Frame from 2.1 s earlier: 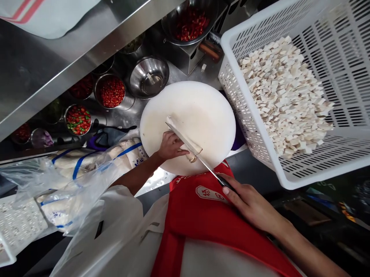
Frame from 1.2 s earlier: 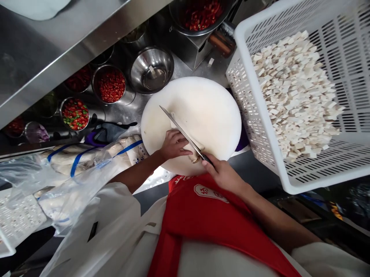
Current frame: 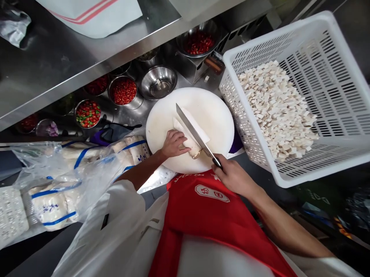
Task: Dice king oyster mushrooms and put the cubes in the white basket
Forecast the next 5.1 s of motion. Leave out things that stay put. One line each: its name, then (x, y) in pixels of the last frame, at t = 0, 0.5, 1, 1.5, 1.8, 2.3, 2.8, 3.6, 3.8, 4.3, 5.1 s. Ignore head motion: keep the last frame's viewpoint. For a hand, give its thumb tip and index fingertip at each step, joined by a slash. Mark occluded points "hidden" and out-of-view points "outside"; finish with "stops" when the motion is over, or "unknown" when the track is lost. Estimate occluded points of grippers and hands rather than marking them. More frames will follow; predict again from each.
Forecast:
steel cleaver with black handle: (197, 136) (197, 149) (187, 138) (189, 140) (185, 136) (196, 152) (194, 149) (188, 147) (190, 145) (231, 143) (204, 154)
king oyster mushroom: (187, 139) (187, 141) (185, 141) (185, 141) (184, 141) (187, 142) (187, 143) (186, 142) (186, 141) (189, 137) (178, 145)
left hand: (190, 150)/(186, 140) (190, 151)/(187, 141) (189, 150)/(185, 140) (187, 150)/(184, 140) (187, 150)/(184, 141) (187, 151)/(184, 143) (188, 151)/(185, 143) (187, 154)/(184, 143) (185, 151)/(185, 142) (185, 144)/(197, 135) (177, 152)/(185, 144)
right hand: (214, 165)/(209, 157) (218, 175)/(211, 170) (204, 160)/(203, 158) (201, 165)/(199, 155) (196, 153)/(192, 147) (216, 181)/(209, 173) (212, 177)/(208, 174) (198, 170)/(194, 152) (201, 167)/(198, 149) (234, 186)/(228, 173) (222, 182)/(210, 168)

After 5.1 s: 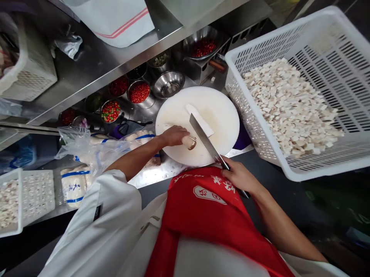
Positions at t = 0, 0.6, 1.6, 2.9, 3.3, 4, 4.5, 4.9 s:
steel cleaver with black handle: (207, 143) (193, 138) (192, 133) (191, 142) (187, 139) (184, 136) (189, 141) (185, 139)
left hand: (182, 144)/(190, 137) (182, 141)/(171, 132) (186, 145)/(184, 140) (186, 146)/(184, 141) (187, 145)/(184, 141) (186, 145)/(183, 140) (185, 145)/(181, 142) (185, 145)/(181, 142)
right hand: (224, 170)/(213, 158) (212, 152)/(201, 144) (210, 146)/(207, 145) (209, 155)/(206, 154) (202, 151)/(203, 151) (199, 148)/(197, 147) (208, 155)/(205, 154) (203, 152)/(206, 157)

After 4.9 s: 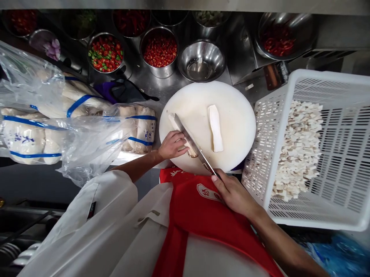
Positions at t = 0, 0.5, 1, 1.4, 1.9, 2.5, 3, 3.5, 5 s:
steel cleaver with black handle: (195, 148) (188, 138) (188, 138) (214, 135) (257, 167) (250, 159) (228, 146) (191, 152) (188, 145)
king oyster mushroom: (183, 136) (186, 138) (186, 140) (188, 138) (197, 130) (209, 133) (184, 143) stops
left hand: (188, 149)/(186, 144) (187, 149)/(185, 144) (185, 150)/(185, 144) (184, 144)/(191, 136) (193, 136)/(205, 130) (221, 131)/(221, 124) (179, 157)/(181, 150) (183, 148)/(180, 143) (183, 151)/(179, 145)
right hand: (213, 176)/(208, 178) (200, 161)/(197, 160) (197, 161)/(195, 159) (227, 179)/(222, 181) (250, 196)/(241, 200) (235, 184)/(236, 185) (224, 189)/(223, 179) (209, 178)/(203, 168) (205, 170)/(199, 162)

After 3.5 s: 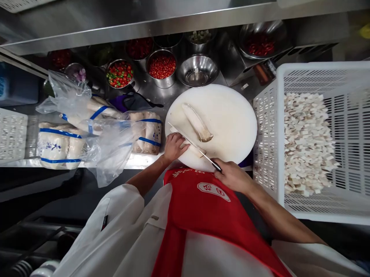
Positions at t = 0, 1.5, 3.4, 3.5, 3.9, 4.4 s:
steel cleaver with black handle: (195, 147) (192, 141) (251, 158) (252, 163) (244, 159) (239, 155)
king oyster mushroom: (188, 143) (188, 142) (196, 135) (198, 135) (196, 134) (200, 131)
left hand: (188, 145)/(184, 141) (188, 148)/(184, 143) (189, 138)/(209, 124) (192, 137)/(211, 123) (189, 142)/(207, 125) (195, 138)/(208, 122)
right hand: (216, 170)/(208, 162) (210, 163)/(204, 157) (240, 193)/(243, 194) (240, 196)/(242, 198) (237, 193)/(235, 187) (238, 188)/(234, 183)

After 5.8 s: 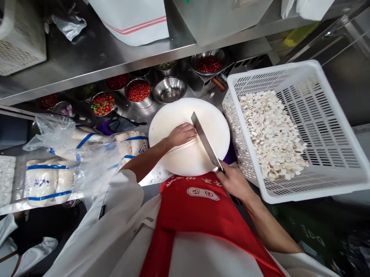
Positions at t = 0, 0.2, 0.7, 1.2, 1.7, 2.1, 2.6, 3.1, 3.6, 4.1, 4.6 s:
steel cleaver with black handle: (208, 145) (207, 144) (202, 138) (196, 134) (191, 133) (189, 137) (189, 142) (186, 141) (184, 138) (181, 139) (179, 143)
king oyster mushroom: (185, 138) (186, 139) (183, 140) (180, 141) (180, 141) (178, 143) (176, 144) (174, 145) (175, 143) (177, 139) (179, 137)
left hand: (195, 137)/(196, 135) (194, 136)/(197, 135) (190, 136)/(192, 137) (189, 138)/(190, 138) (187, 139)/(189, 139) (185, 138)/(186, 140) (181, 141)/(183, 142) (179, 142)/(180, 143) (176, 143)/(177, 144) stops
right hand: (219, 170)/(211, 159) (218, 167)/(212, 160) (214, 162)/(208, 157) (206, 155)/(201, 151) (201, 154)/(197, 153) (200, 158)/(197, 159) (200, 163)/(197, 164) (198, 164)/(196, 167) (194, 163)/(193, 165) (190, 161)/(189, 163) (189, 165)/(187, 165)

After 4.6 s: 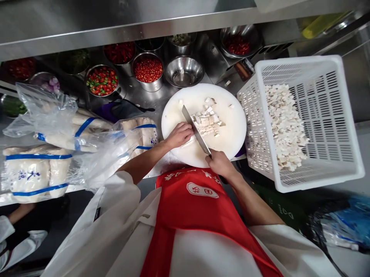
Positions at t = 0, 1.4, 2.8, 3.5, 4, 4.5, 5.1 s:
steel cleaver with black handle: (197, 134) (194, 134) (189, 145) (199, 136) (240, 150) (216, 145) (203, 147)
left hand: (192, 135)/(193, 136) (184, 138)/(185, 139) (180, 145)/(180, 145) (185, 142)/(186, 140) (195, 124)/(191, 114) (207, 127)/(207, 117) (211, 121)/(208, 114)
right hand: (209, 157)/(205, 157) (206, 159)/(202, 159) (203, 168)/(200, 169) (208, 168)/(201, 145) (236, 185)/(234, 177) (208, 162)/(207, 165) (197, 159)/(199, 161)

